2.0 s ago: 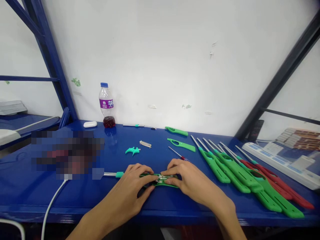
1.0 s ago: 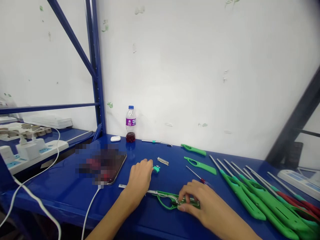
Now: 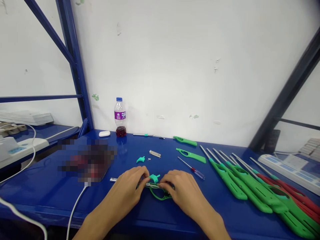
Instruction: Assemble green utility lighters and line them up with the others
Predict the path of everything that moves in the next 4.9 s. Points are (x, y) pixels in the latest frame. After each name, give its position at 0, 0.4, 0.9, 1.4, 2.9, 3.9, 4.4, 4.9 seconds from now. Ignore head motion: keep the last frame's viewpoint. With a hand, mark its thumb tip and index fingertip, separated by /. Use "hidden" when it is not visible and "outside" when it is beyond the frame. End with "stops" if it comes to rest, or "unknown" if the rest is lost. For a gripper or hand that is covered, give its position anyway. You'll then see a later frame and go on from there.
teal plastic trigger: (154, 178) (155, 179) (155, 182) (155, 184) (158, 188) stops
left hand: (147, 177)/(148, 183) (147, 177)/(148, 184) (148, 178)/(150, 184) (147, 179)/(149, 186) (150, 181)/(153, 188) stops
right hand: (161, 183)/(159, 187) (161, 184)/(159, 190) (162, 182)/(159, 186) (162, 185)/(159, 190) (168, 195)/(169, 193) (169, 193)/(165, 196) (172, 195)/(165, 197) (169, 189)/(166, 193)

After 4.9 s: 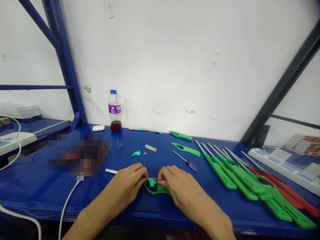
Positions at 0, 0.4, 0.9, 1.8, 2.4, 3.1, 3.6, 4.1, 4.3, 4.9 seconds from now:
green lighter body with metal nozzle: (151, 187) (152, 185) (153, 184) (153, 183) (155, 179) (155, 182) (155, 182) (156, 183) (156, 183) (158, 185)
teal plastic trigger: (152, 182) (151, 180) (153, 180) (154, 179) (155, 180) (157, 179) (157, 179) (158, 181) (159, 182) (160, 184)
left hand: (144, 176)/(146, 182) (143, 175)/(147, 181) (146, 176)/(148, 182) (147, 175)/(149, 181) (147, 175)/(152, 179) (148, 175)/(153, 179) (148, 174)/(153, 179) (146, 176)/(155, 180) (145, 177)/(156, 180) (153, 185)/(158, 184)

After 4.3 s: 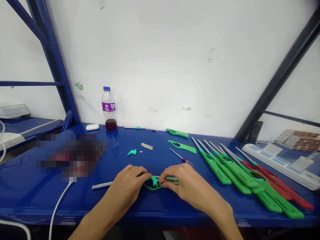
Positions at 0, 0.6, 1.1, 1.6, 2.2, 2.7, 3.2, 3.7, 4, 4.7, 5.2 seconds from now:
left hand: (140, 176)/(152, 178) (149, 184)/(154, 183) (152, 183)/(154, 183) (152, 182)/(153, 183) (153, 180)/(154, 182) (153, 182)/(158, 179) (153, 181)/(158, 179) (148, 180)/(158, 173) (131, 180)/(139, 174) (137, 176)/(140, 182) (138, 177)/(136, 181)
right hand: (163, 183)/(159, 187) (165, 183)/(161, 185) (166, 180)/(161, 184) (170, 178)/(163, 185) (169, 178)/(164, 185) (171, 179)/(167, 178) (170, 183)/(162, 188) (159, 183)/(158, 178) (157, 188)/(153, 181) stops

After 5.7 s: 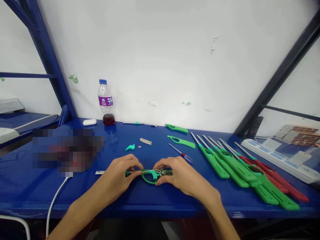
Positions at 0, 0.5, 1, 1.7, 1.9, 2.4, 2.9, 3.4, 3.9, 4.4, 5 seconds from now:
left hand: (141, 169)/(143, 171) (139, 168)/(149, 172) (136, 169)/(148, 173) (138, 176)/(150, 174) (140, 182)/(150, 169) (137, 185)/(152, 171) (136, 183)/(149, 172) (136, 185)/(148, 173) (134, 182)/(150, 172) (137, 173)/(148, 170) (122, 154)/(126, 148)
right hand: (156, 183)/(153, 173) (154, 183)/(153, 177) (154, 183)/(153, 180) (155, 182)/(153, 183) (154, 180)/(154, 181) (154, 183)/(154, 179) (155, 182)/(154, 181) (155, 182)/(154, 183) (155, 177)/(154, 174) (184, 150)/(180, 147) (176, 143)/(174, 141)

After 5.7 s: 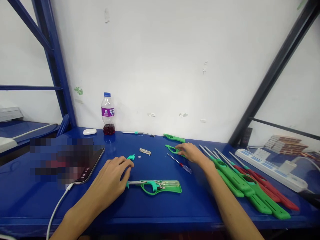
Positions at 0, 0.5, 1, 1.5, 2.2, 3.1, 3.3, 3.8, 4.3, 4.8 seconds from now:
green lighter body with metal nozzle: (149, 185) (154, 187) (156, 186) (150, 187) (150, 187) (150, 187) (150, 184) (148, 173) (147, 177) (146, 179)
teal plastic trigger: (154, 185) (156, 187) (155, 185) (154, 187) (153, 186) (153, 186) (152, 184) (151, 174) (151, 177) (149, 175)
green lighter casing half: (178, 151) (179, 153) (181, 143) (167, 178) (162, 186) (161, 186) (160, 184) (160, 170) (159, 173) (156, 177)
left hand: (130, 166)/(134, 169) (150, 186)/(160, 182) (149, 182)/(157, 179) (141, 175)/(150, 167) (138, 180)/(143, 182) (131, 181)/(144, 180) (124, 185)/(139, 180) (136, 174)/(143, 166) (137, 173)/(143, 175) (140, 174)/(144, 176)
right hand: (176, 153)/(176, 149) (177, 154)/(176, 150) (180, 144)/(181, 142) (168, 184)/(173, 182) (159, 191)/(162, 182) (158, 191)/(163, 187) (158, 189)/(164, 190) (164, 175)/(160, 174) (161, 179)/(158, 176) (155, 183)/(151, 175)

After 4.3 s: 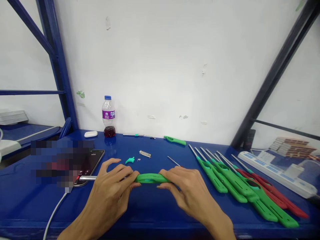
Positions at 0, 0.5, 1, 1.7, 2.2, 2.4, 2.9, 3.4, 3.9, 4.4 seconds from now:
green lighter body with metal nozzle: (146, 180) (145, 182) (142, 175) (141, 172) (142, 175) (142, 176) (141, 178) stops
teal plastic trigger: (149, 181) (147, 178) (145, 176) (145, 169) (147, 174) (148, 176) hidden hidden hidden hidden
green lighter casing half: (156, 177) (153, 180) (155, 172) (155, 170) (156, 172) (156, 172) (155, 180) (155, 179) (157, 174) (157, 176)
left hand: (135, 176)/(141, 178) (138, 177)/(143, 179) (131, 172)/(135, 174) (127, 168)/(136, 164) (127, 168)/(136, 167) (127, 168)/(135, 169) (125, 169)/(133, 173) (132, 177)/(148, 167) (128, 175)/(143, 167) (127, 174)/(140, 168)
right hand: (160, 183)/(156, 179) (154, 186)/(149, 178) (166, 177)/(161, 172) (170, 173)/(163, 166) (169, 180)/(164, 160) (169, 176)/(163, 162) (163, 187)/(159, 176) (164, 184)/(159, 174) (169, 190)/(165, 172) (173, 191)/(165, 177)

